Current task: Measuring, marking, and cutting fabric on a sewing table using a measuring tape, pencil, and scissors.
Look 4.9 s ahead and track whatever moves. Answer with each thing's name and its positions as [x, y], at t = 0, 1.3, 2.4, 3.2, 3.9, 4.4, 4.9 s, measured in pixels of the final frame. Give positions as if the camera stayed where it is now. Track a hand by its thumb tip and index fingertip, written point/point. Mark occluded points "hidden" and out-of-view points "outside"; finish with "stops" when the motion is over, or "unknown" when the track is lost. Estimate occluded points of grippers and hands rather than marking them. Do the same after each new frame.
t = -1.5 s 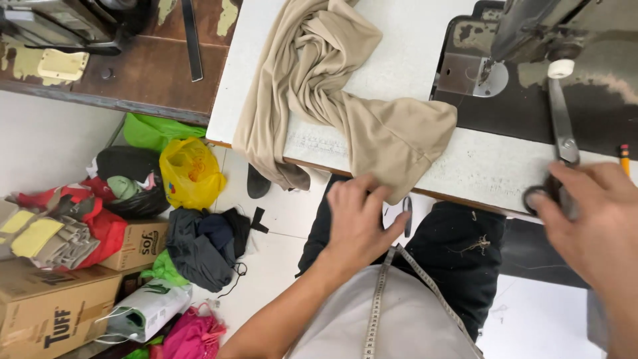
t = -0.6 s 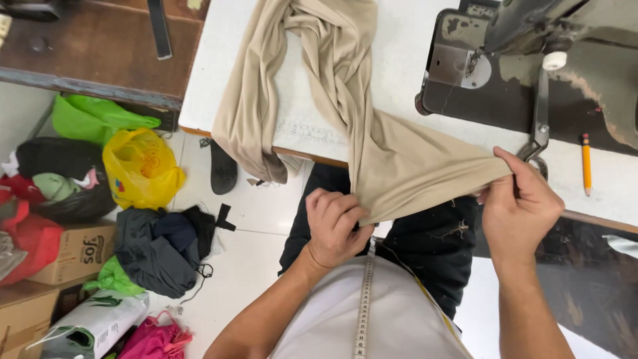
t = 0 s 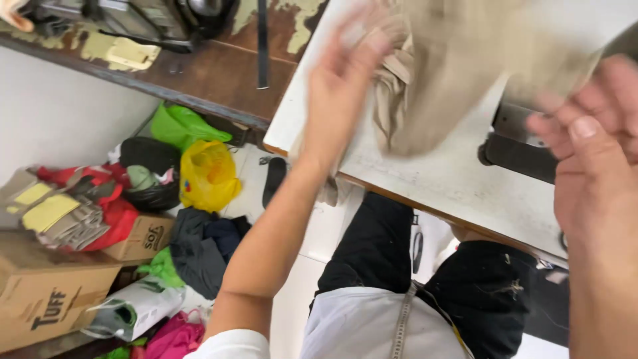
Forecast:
beige trousers: [429, 65] [457, 64] [485, 74] [446, 83] [459, 94] [471, 100] [477, 102]
left hand: [383, 38]/[376, 6] [507, 232]/[503, 192] [539, 197]/[533, 197] [463, 63]/[460, 33] [471, 224]/[471, 188] [477, 212]/[479, 213] [513, 172]/[516, 147]
right hand: [583, 122]/[609, 63] [513, 157]/[517, 138] [571, 258]/[559, 240] [424, 182]/[419, 174] [471, 224]/[482, 203] [543, 201]/[541, 208] [494, 214]/[488, 211]

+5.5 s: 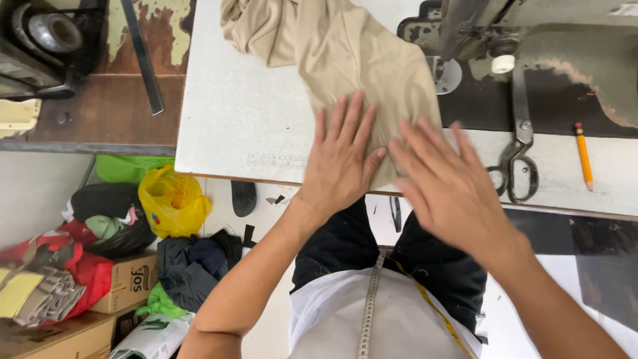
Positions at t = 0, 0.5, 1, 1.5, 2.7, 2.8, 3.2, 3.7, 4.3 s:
beige trousers: [349, 60] [347, 80] stops
orange pencil: [584, 157] [584, 157] [584, 157] [584, 157] [584, 157] [584, 157] [584, 157] [404, 141] hidden
yellow and white measuring tape: [376, 274] [376, 274] [370, 244] [392, 259] [392, 202] [392, 202] [386, 197] [372, 188] [372, 196]
left hand: [388, 150]/[374, 104] [362, 212]/[350, 207] [368, 242]/[377, 263] [381, 235]/[388, 242] [371, 188]/[382, 176] [369, 187]/[381, 176] [378, 190]/[386, 175] [367, 184]/[375, 172] [369, 188]/[377, 170]
right hand: [395, 181]/[391, 141] [434, 226]/[423, 223] [383, 260]/[375, 266] [396, 267]/[388, 244] [395, 211]/[386, 220] [396, 211]/[385, 217] [586, 173]/[609, 165] [387, 148]/[384, 145] [431, 171]/[435, 192]

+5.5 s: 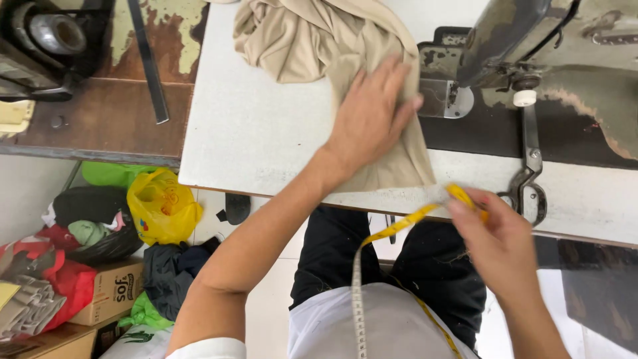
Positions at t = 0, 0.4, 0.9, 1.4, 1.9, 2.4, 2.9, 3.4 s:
beige trousers: [354, 65] [364, 84] [363, 91] [363, 91] [363, 91] [363, 91] [363, 91] [338, 45]
orange pencil: [482, 215] [474, 243] [399, 231] [417, 251] [421, 171] [399, 169] hidden hidden
yellow and white measuring tape: [409, 219] [421, 255] [378, 215] [382, 220] [370, 215] [370, 220] [423, 313] outside
left hand: [420, 99]/[409, 65] [397, 169]/[394, 129] [370, 199]/[372, 187] [376, 196]/[374, 185] [377, 197]/[373, 186] [378, 198]/[377, 182] [413, 307]/[415, 289] [379, 256]/[428, 200]
right hand: [453, 204]/[450, 189] [443, 225]/[427, 216] [382, 215]/[371, 225] [410, 220]/[386, 228] [394, 170]/[390, 166] [383, 167]/[382, 174] [594, 168]/[599, 168] [431, 175]/[433, 169]

